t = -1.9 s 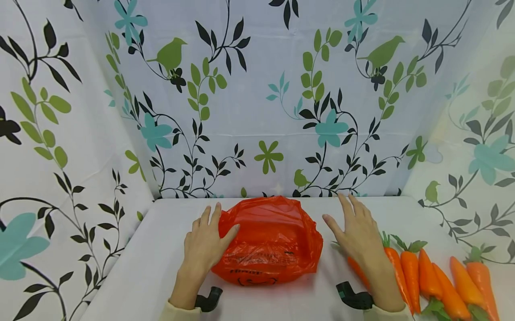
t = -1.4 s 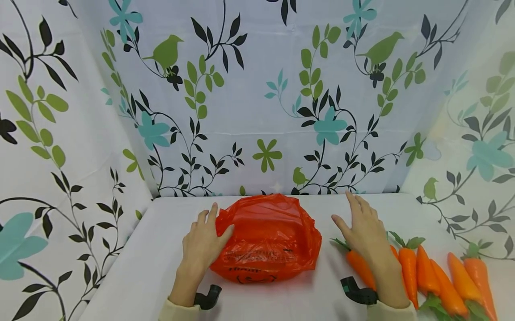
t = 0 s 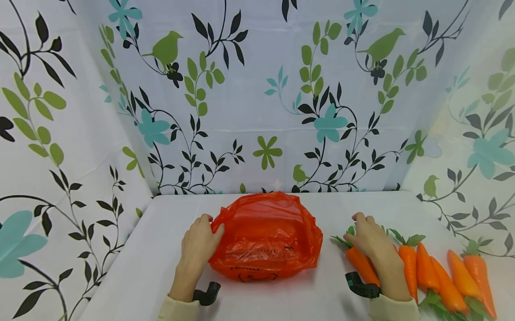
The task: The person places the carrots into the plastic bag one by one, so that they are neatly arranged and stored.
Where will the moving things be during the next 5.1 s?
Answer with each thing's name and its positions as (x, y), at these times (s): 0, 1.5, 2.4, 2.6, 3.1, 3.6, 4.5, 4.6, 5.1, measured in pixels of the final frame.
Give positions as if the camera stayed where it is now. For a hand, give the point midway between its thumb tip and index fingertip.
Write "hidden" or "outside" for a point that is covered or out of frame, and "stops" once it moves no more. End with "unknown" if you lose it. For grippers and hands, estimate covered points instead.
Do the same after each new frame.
toy carrot with broad leaves: (361, 264) (361, 264) (359, 265) (358, 264) (355, 255) (354, 245) (344, 229) (343, 228) (332, 219)
right hand: (345, 228) (352, 251) (348, 257) (348, 256) (342, 244) (342, 232) (335, 216) (334, 214) (327, 210)

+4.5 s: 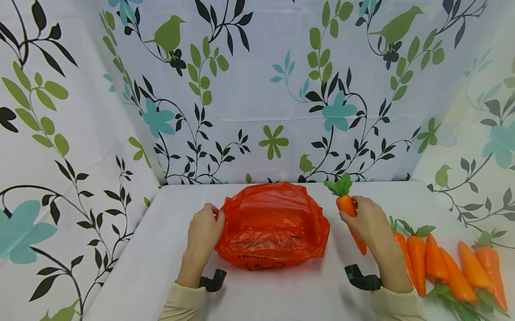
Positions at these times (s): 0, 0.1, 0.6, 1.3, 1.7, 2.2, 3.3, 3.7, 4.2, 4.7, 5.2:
toy carrot with broad leaves: (352, 220) (351, 218) (340, 210) (327, 203) (319, 202) (305, 205) (271, 223) (266, 230) (266, 237) (265, 242) (265, 245)
right hand: (342, 207) (341, 205) (334, 200) (320, 197) (312, 198) (299, 204) (264, 223) (262, 231) (261, 239) (262, 242) (260, 245)

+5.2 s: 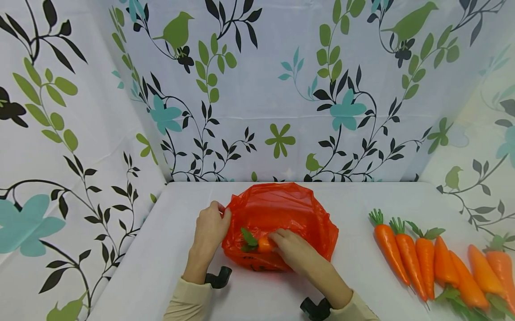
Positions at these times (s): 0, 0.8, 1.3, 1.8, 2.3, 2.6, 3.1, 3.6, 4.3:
right hand: (266, 244) (266, 247) (268, 244) (271, 236) (279, 225) (285, 218) (301, 210) (321, 200) (344, 194)

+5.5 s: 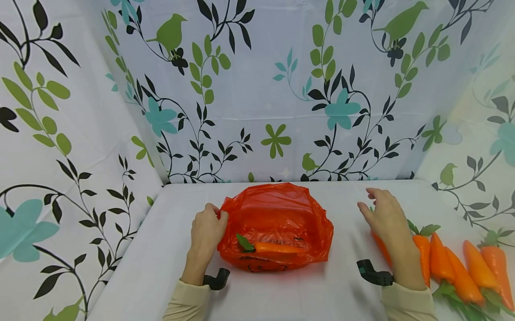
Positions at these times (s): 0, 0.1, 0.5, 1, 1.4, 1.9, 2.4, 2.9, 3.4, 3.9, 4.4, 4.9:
toy carrot with spiky stalks: (381, 247) (381, 247) (381, 247) (381, 247) (381, 247) (381, 247) (382, 247) (379, 247) (376, 247) (376, 247) (375, 245) (374, 240)
right hand: (358, 197) (359, 199) (361, 205) (363, 211) (364, 214) (365, 216) (369, 219) (368, 229) (366, 231) (365, 232) (364, 231) (362, 222)

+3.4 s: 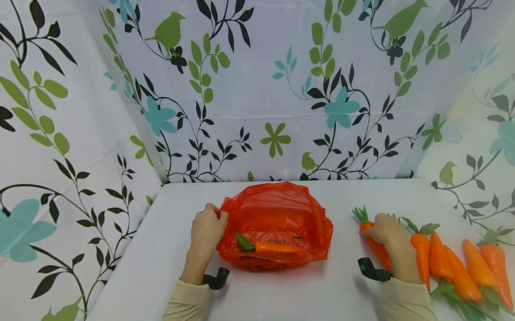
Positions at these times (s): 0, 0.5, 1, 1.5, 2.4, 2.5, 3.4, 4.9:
toy carrot with spiky stalks: (376, 246) (375, 246) (374, 244) (373, 239) (370, 228) (369, 227) (363, 217) (337, 202)
right hand: (365, 230) (365, 231) (363, 229) (362, 221) (361, 209) (360, 208) (353, 196) (328, 192)

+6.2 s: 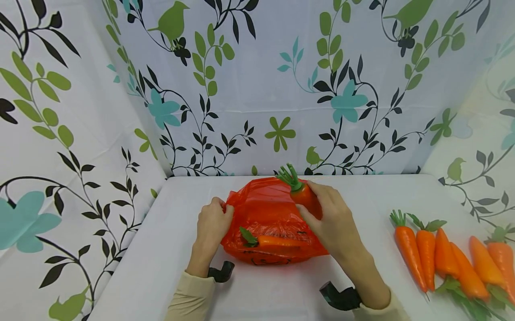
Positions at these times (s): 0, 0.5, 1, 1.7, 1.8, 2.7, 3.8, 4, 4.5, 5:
toy carrot with spiky stalks: (308, 201) (296, 206) (285, 212) (282, 218) (282, 219) (276, 227) (276, 233) stops
right hand: (298, 197) (287, 201) (275, 209) (273, 213) (273, 214) (268, 225) (264, 231) stops

